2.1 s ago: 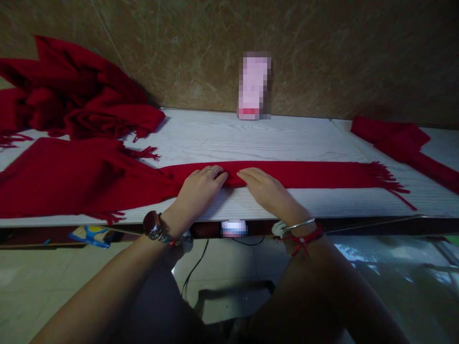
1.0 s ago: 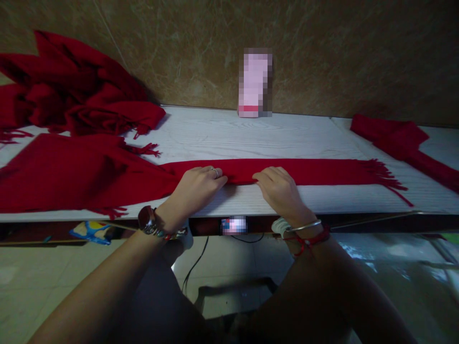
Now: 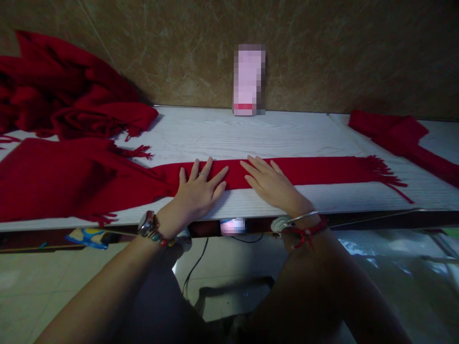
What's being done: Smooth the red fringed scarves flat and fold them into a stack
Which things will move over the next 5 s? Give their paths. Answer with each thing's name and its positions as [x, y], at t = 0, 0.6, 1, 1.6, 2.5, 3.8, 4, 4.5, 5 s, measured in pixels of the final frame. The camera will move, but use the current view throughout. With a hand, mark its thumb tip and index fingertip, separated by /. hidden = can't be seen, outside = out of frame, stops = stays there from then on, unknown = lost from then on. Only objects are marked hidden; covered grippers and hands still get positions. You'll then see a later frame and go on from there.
left hand: [224, 182]/[225, 169] [222, 176]/[215, 160] [230, 177]/[231, 162] [229, 178]/[230, 164] [230, 177]/[223, 159] [227, 177]/[221, 161] [225, 178]/[219, 161] [236, 178]/[232, 162] [236, 178]/[234, 163]
right hand: [246, 177]/[239, 164] [276, 169]/[269, 155] [251, 177]/[243, 162] [331, 164]/[323, 157] [261, 173]/[253, 160] [317, 168]/[310, 157] [343, 165]/[337, 157] [270, 173]/[262, 160] [293, 170]/[285, 158]

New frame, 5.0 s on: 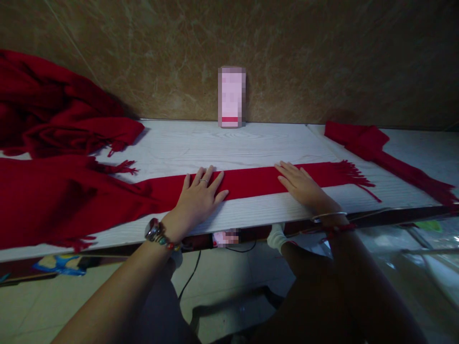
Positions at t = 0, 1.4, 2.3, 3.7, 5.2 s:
red fringed scarf: [169, 192] [169, 192] [169, 192] [169, 192] [180, 190]
left hand: [224, 189]/[221, 174] [264, 182]/[265, 172] [275, 171]/[270, 168] [274, 169]/[271, 166] [279, 186]/[278, 181]
right hand: [277, 178]/[270, 167] [291, 189]/[281, 182] [297, 190]/[284, 184] [295, 188]/[282, 181] [298, 185]/[292, 179]

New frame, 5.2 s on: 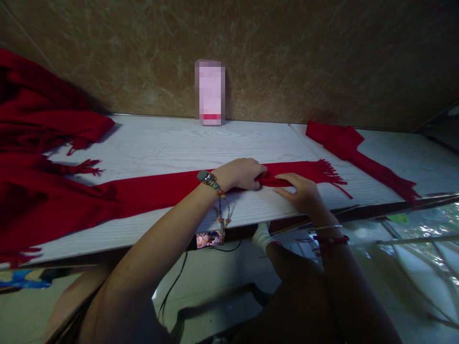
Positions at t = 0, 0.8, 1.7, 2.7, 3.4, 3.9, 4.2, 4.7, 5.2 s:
red fringed scarf: [158, 191] [156, 191] [158, 192] [157, 193] [157, 194] [156, 193] [156, 192] [146, 191] [145, 191]
left hand: [257, 186]/[258, 180] [253, 169]/[253, 164] [269, 171]/[270, 167] [274, 169]/[276, 165] [275, 169]/[277, 164] [273, 167]/[276, 165] [276, 152]/[280, 148] [273, 138]/[281, 134] [289, 138]/[298, 134]
right hand: [276, 184]/[271, 178] [278, 181]/[269, 180] [285, 185]/[275, 186] [286, 186]/[276, 185] [287, 186]/[277, 185] [288, 185]/[278, 182] [294, 174]/[283, 167] [298, 164]/[287, 155] [288, 164]/[297, 154]

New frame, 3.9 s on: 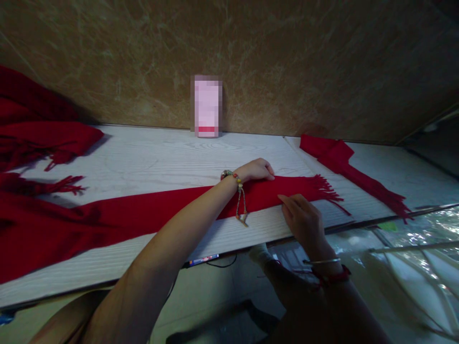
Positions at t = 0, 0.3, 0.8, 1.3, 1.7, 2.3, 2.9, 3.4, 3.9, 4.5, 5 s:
red fringed scarf: [146, 211] [146, 212] [134, 213] [133, 215] [127, 218] [127, 217] [148, 207] [156, 212] [153, 211] [149, 211] [149, 213]
left hand: [270, 181]/[273, 179] [274, 167]/[278, 163] [271, 155]/[279, 151] [288, 158]/[297, 154] [279, 173]/[296, 156] [261, 172]/[270, 166] [265, 199]/[258, 178] [262, 195]/[268, 176] [216, 206]/[231, 194] [205, 222]/[224, 201] [226, 233]/[226, 205]
right hand: [286, 201]/[275, 198] [292, 191]/[282, 185] [297, 185]/[287, 174] [288, 184]/[296, 174] [293, 176]/[296, 165] [287, 167]/[294, 154] [275, 185]/[275, 177] [278, 182]/[279, 176] [277, 190]/[275, 185] [278, 193]/[272, 188] [241, 195]/[235, 182]

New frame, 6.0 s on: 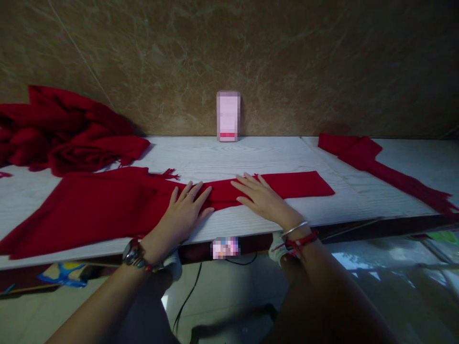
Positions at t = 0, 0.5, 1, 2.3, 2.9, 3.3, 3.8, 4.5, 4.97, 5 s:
red fringed scarf: [215, 194] [204, 196] [199, 198] [198, 198] [198, 199] [199, 200] [192, 202] [195, 201] stops
left hand: [209, 206]/[209, 189] [165, 187]/[157, 172] [97, 186]/[55, 194] [119, 179]/[133, 169] [93, 212]/[106, 205] [88, 224]/[105, 215] [149, 211]/[169, 192] [168, 222]/[189, 205] [170, 219]/[190, 201] [174, 217]/[193, 200]
right hand: [239, 197]/[230, 184] [233, 202]/[223, 187] [236, 201]/[220, 192] [245, 197]/[230, 191] [251, 196]/[231, 192] [249, 199]/[231, 193] [243, 201]/[226, 198] [248, 199]/[228, 193] [242, 205]/[231, 194] [242, 205]/[231, 194]

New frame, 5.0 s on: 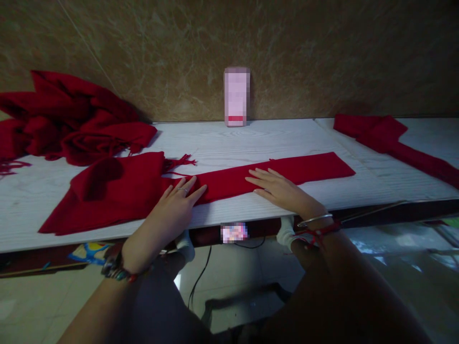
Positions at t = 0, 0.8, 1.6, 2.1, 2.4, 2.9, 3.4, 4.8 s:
left hand: [186, 202]/[204, 187] [215, 203]/[219, 188] [225, 194]/[225, 177] [236, 188]/[234, 173] [253, 187]/[248, 170] [242, 194]/[238, 174] [225, 193]/[243, 186] [218, 195]/[237, 186]
right hand: [253, 190]/[242, 180] [263, 186]/[244, 180] [269, 178]/[261, 166] [311, 164]/[305, 157] [265, 175]/[257, 165] [316, 160]/[308, 153] [258, 191]/[245, 183] [264, 185]/[243, 181]

